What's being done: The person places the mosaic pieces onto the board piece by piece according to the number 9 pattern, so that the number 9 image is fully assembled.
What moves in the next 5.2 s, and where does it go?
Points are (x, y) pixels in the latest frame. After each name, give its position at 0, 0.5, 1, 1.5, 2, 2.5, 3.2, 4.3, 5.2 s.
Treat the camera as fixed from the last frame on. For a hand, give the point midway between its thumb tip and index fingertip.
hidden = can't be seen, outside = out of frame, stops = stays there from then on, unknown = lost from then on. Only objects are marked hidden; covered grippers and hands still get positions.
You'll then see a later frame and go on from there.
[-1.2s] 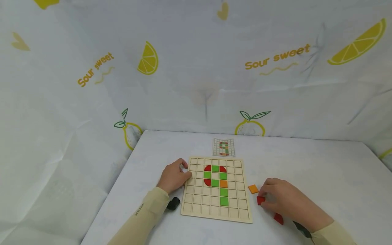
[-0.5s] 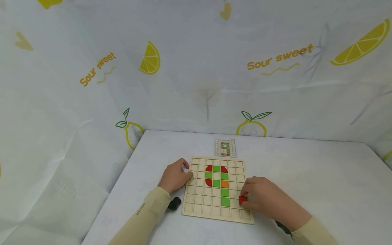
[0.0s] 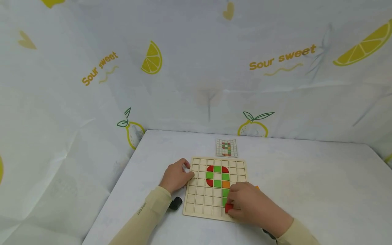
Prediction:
orange square mosaic piece: (257, 189) (257, 189) (257, 189) (257, 189) (257, 189) (256, 190) (256, 187) (232, 198) (216, 211)
right hand: (234, 213) (233, 216) (233, 216) (248, 200) (263, 191) (262, 193) (264, 191) (238, 203) (224, 216)

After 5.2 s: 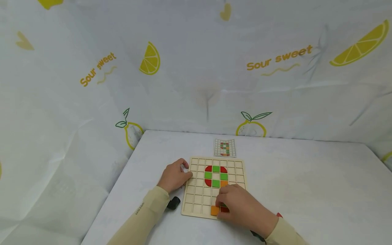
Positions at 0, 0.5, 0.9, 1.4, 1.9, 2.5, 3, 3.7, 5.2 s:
red quarter-circle mosaic piece: (280, 218) (280, 218) (280, 218) (280, 218) (281, 220) (281, 218) (281, 218) (248, 201) (207, 207)
right hand: (223, 215) (224, 214) (232, 213) (272, 221) (285, 226) (282, 223) (288, 223) (254, 208) (212, 213)

